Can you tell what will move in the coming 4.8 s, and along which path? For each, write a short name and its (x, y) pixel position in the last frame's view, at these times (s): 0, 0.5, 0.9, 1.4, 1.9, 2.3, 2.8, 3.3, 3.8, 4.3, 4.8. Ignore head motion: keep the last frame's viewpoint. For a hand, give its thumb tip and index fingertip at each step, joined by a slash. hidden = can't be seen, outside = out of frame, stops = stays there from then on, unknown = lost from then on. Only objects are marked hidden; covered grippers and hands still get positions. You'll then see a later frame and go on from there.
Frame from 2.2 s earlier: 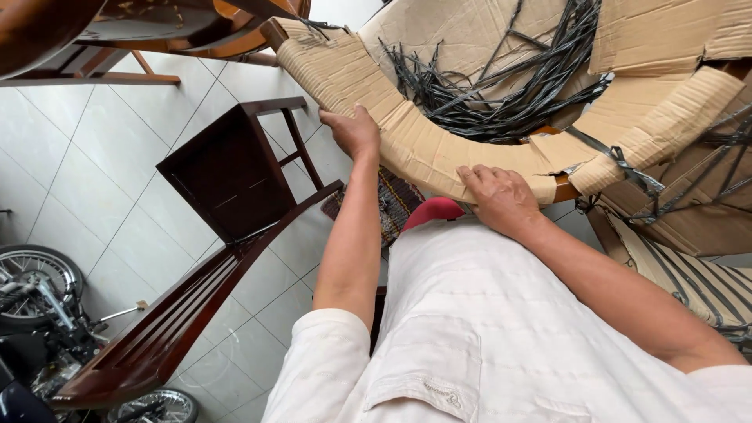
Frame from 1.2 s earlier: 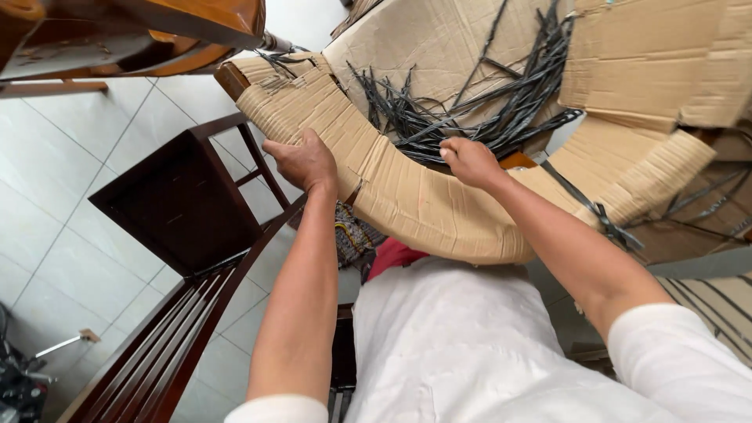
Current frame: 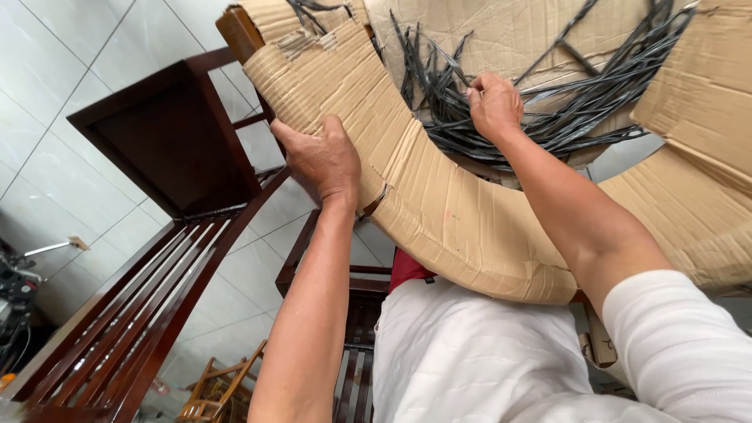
black plastic tie strip: (463, 82) (517, 60) (734, 180) (425, 62) (378, 78) (383, 76) (272, 134) (323, 140) (302, 145) (301, 144) (295, 148)
left hand: (324, 126)/(296, 123) (328, 132)/(285, 121) (330, 134)/(295, 125) (332, 124)/(291, 113) (297, 111)/(318, 104) (311, 97)/(327, 97) (245, 131)/(267, 125) (295, 127)/(304, 115) (315, 140)/(318, 153) (310, 146)/(318, 145) (297, 125)/(306, 146)
right hand: (472, 89)/(472, 94) (522, 103)/(518, 96) outside (434, 80)/(435, 71) (383, 82)/(375, 80) (385, 80)/(376, 85) (393, 103)/(401, 115) (346, 156)/(355, 163) (286, 149)/(305, 153) (298, 136)/(296, 138) (298, 161)/(297, 160)

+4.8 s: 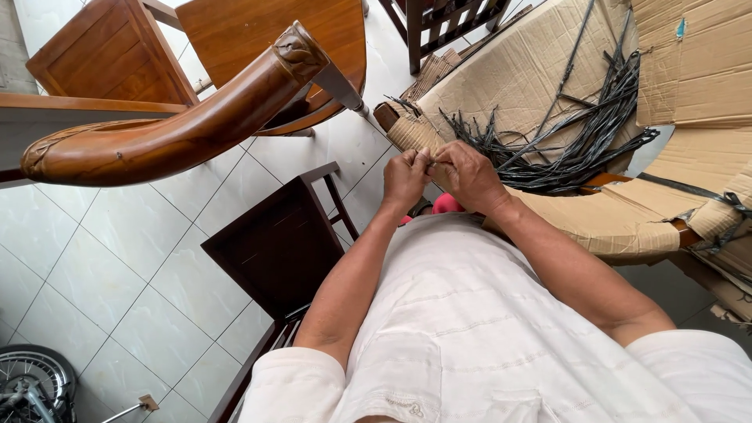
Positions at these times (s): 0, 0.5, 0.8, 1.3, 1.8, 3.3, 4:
left hand: (424, 151)/(429, 166) (420, 148)/(431, 165) (419, 151)/(426, 163) (445, 178)/(433, 170) (421, 176)/(417, 179) (425, 159)/(432, 169) (483, 160)/(439, 167)
right hand: (437, 163)/(436, 162) (428, 172)/(427, 167) (436, 169)/(433, 168) (443, 165)/(441, 170) (447, 151)/(451, 152) (454, 145)/(455, 157) (481, 171)/(472, 161)

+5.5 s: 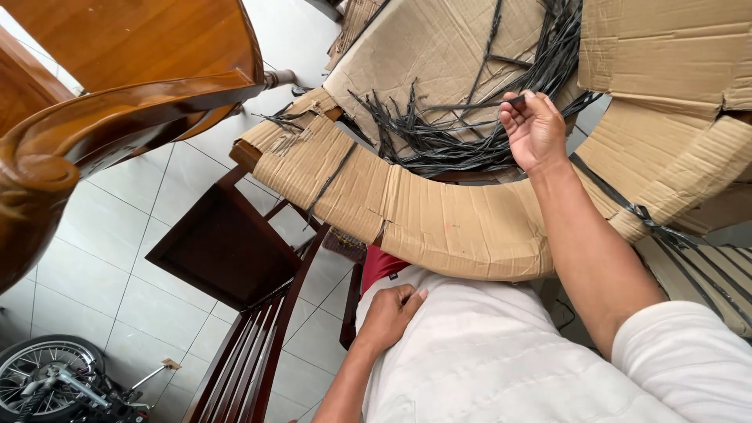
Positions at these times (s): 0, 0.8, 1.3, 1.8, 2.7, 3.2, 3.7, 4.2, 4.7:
black plastic tie strip: (503, 102) (463, 213) (437, 224) (389, 142) (367, 184) (346, 196) (356, 229) (351, 234) (342, 240)
left hand: (425, 291)/(397, 308) (426, 190)/(437, 193) (412, 227)/(422, 215) (361, 269)/(375, 272) (343, 194)/(353, 189) (302, 250)/(318, 249) (334, 231)/(341, 222) (351, 228)/(352, 217) (347, 227)/(358, 226)
right hand: (525, 94)/(526, 96) (469, 198)/(485, 175) (443, 172)/(431, 156) (389, 145)/(387, 142) (380, 164)/(393, 159) (393, 179)/(410, 182) (377, 225)/(386, 221) (351, 237)/(359, 239) (337, 242)/(334, 228)

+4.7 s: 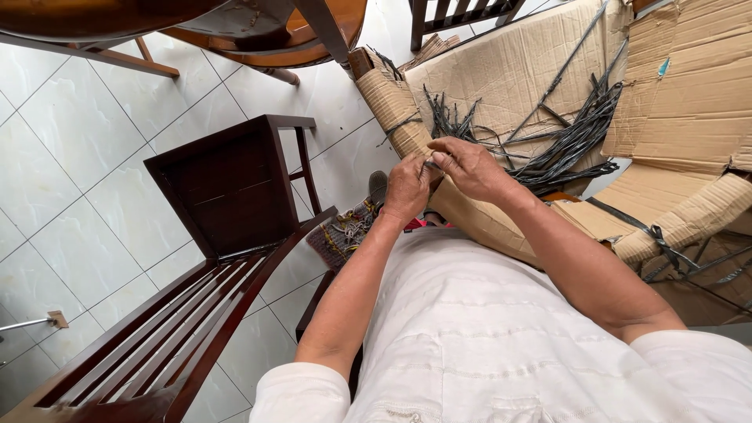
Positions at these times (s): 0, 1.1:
left hand: (432, 157)/(435, 165) (401, 148)/(407, 135)
right hand: (434, 153)/(429, 146) (430, 168)/(427, 169)

